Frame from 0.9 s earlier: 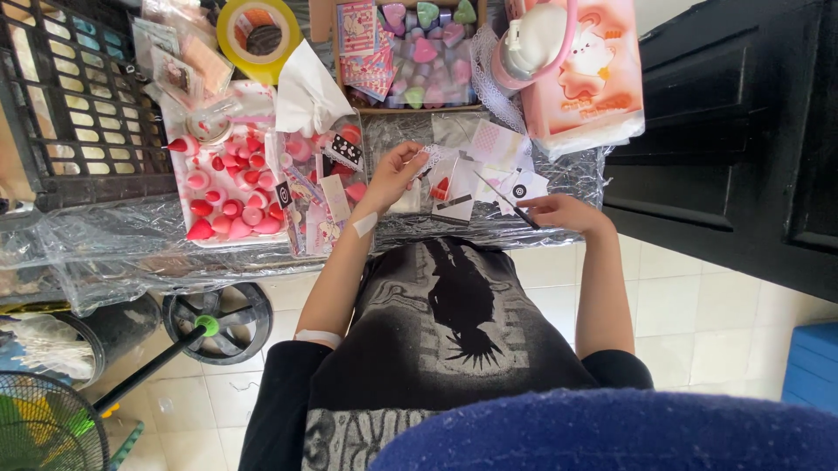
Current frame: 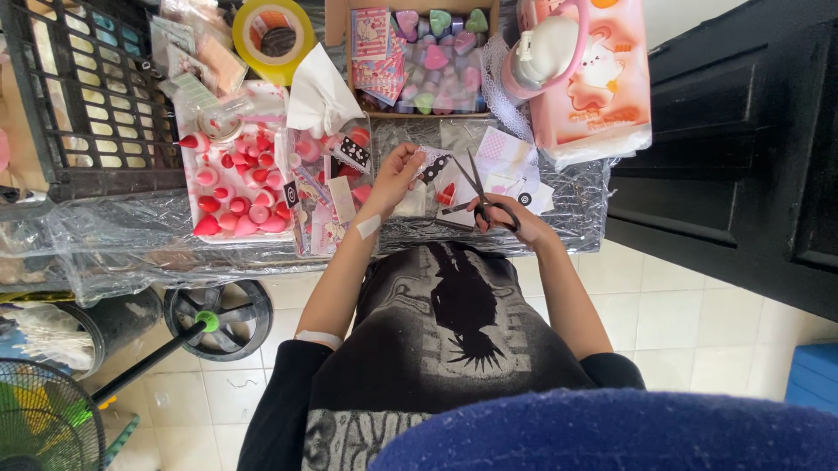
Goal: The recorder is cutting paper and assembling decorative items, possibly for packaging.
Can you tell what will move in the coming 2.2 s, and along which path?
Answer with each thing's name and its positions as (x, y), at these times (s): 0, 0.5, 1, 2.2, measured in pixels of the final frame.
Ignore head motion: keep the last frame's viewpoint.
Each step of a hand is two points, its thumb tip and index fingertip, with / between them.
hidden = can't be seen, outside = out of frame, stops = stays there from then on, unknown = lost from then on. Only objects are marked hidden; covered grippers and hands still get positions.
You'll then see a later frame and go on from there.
black-handled scissors: (484, 199) (469, 192) stops
left hand: (421, 155)/(422, 156) (433, 169)/(433, 167) stops
right hand: (481, 212)/(471, 210) (470, 207)/(457, 205) (463, 208)/(457, 203) (460, 214)/(458, 206)

